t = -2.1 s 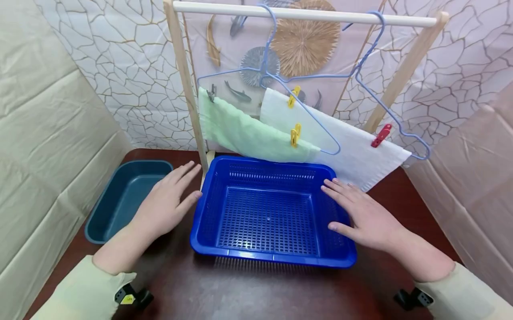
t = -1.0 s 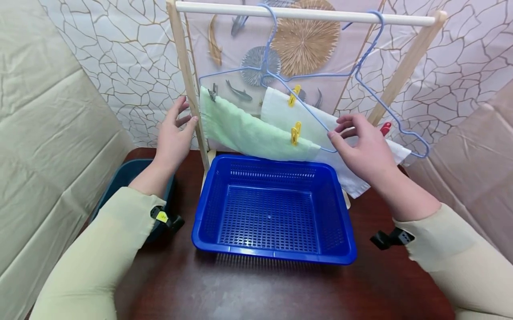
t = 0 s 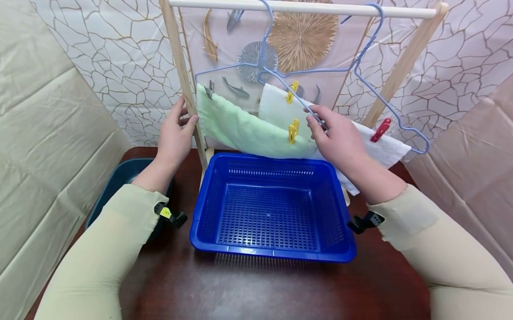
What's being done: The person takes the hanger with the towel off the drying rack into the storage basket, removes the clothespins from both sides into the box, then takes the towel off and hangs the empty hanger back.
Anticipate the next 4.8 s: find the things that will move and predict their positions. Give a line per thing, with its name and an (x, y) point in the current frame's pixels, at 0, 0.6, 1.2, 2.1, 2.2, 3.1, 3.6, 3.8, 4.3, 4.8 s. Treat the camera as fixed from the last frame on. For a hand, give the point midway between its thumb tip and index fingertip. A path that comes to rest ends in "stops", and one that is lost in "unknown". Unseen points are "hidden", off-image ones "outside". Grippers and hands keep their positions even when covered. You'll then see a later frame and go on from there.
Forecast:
light blue wire hanger: (261, 68) (264, 66) (281, 45) (303, 84) (304, 86) (311, 107) (306, 114) (305, 116) (305, 117) (301, 120)
light green towel: (252, 132) (257, 131) (267, 132) (279, 167) (280, 169) (289, 182) (289, 187) stops
grey clothespin: (210, 89) (212, 89) (215, 75) (223, 114) (224, 116) (224, 137) (223, 145) (223, 146) (221, 149) (220, 151)
yellow clothespin: (293, 131) (299, 128) (316, 119) (339, 154) (340, 157) (349, 172) (346, 176) stops
left hand: (197, 105) (197, 106) (197, 107) (194, 111) (196, 114) (234, 138) (235, 145) (234, 145) (233, 148) (232, 151)
right hand: (310, 113) (316, 111) (336, 102) (364, 139) (366, 142) (374, 158) (371, 162) stops

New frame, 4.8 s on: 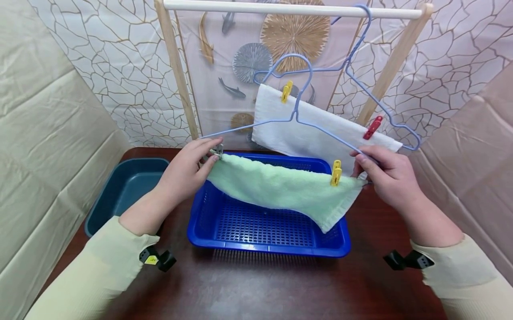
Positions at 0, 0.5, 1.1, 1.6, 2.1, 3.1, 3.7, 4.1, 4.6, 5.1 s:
grey clothespin: (216, 150) (214, 154) (213, 154) (211, 153) (198, 146) hidden hidden hidden hidden hidden
left hand: (227, 149) (224, 152) (218, 150) (212, 146) (199, 140) (169, 162) (163, 170) (159, 173) stops

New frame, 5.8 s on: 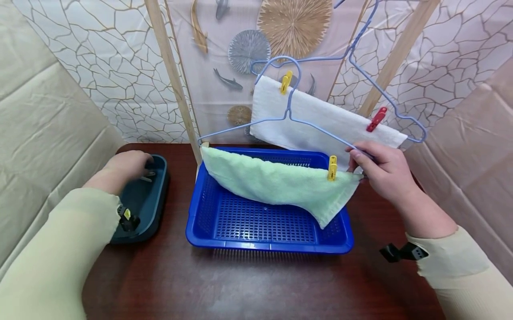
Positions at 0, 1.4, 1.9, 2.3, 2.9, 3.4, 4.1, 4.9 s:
light blue wire hanger: (288, 116) (287, 113) (287, 113) (285, 113) (283, 113) (281, 112) (277, 112) (273, 114)
light green towel: (277, 182) (277, 184) (278, 185) (276, 186) (294, 196) (245, 173) (244, 175) (245, 179)
left hand: (157, 168) (200, 162) (229, 166) (259, 168) (308, 172) (327, 169) (333, 167) (332, 172)

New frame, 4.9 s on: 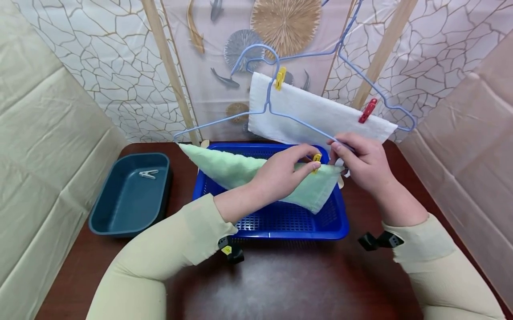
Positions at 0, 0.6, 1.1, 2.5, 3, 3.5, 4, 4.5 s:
light blue wire hanger: (267, 109) (265, 109) (267, 108) (275, 103) (280, 105) stops
light green towel: (242, 172) (243, 171) (244, 171) (273, 179) (269, 177) stops
yellow clothespin: (317, 162) (313, 165) (312, 163) (276, 149) (245, 152) (211, 147) (181, 143) (160, 150)
left hand: (324, 162) (321, 162) (318, 161) (278, 143) (249, 147) (217, 145) (187, 143) (170, 150)

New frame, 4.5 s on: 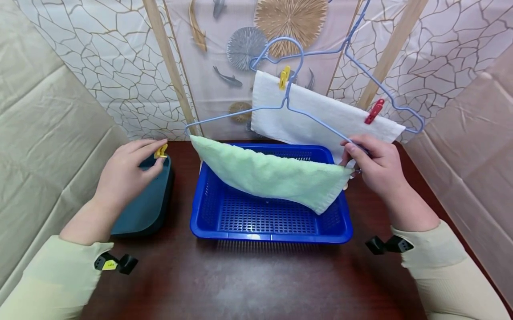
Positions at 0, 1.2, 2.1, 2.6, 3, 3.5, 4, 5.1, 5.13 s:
yellow clothespin: (161, 151) hidden hidden hidden hidden (147, 187) stops
left hand: (171, 151) (161, 178) (157, 189) (158, 187) (160, 187) (157, 180) (157, 166) (195, 153) (196, 152)

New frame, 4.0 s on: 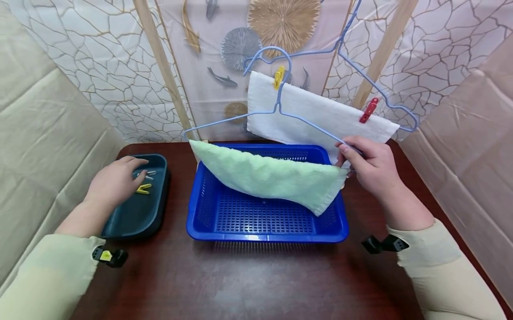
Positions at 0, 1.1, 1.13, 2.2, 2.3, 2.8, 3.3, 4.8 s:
light blue wire hanger: (277, 109) (281, 104) (281, 104) (286, 103) (285, 103) (289, 103) (292, 102) (297, 99)
light green towel: (268, 178) (269, 177) (269, 177) (270, 175) (270, 176) (272, 177) (274, 175) (279, 176)
left hand: (153, 168) (191, 155) (191, 154) (199, 145) (199, 146) (200, 146) (204, 146) (213, 154)
right hand: (343, 149) (350, 145) (349, 145) (352, 145) (352, 146) (355, 145) (358, 145) (360, 145)

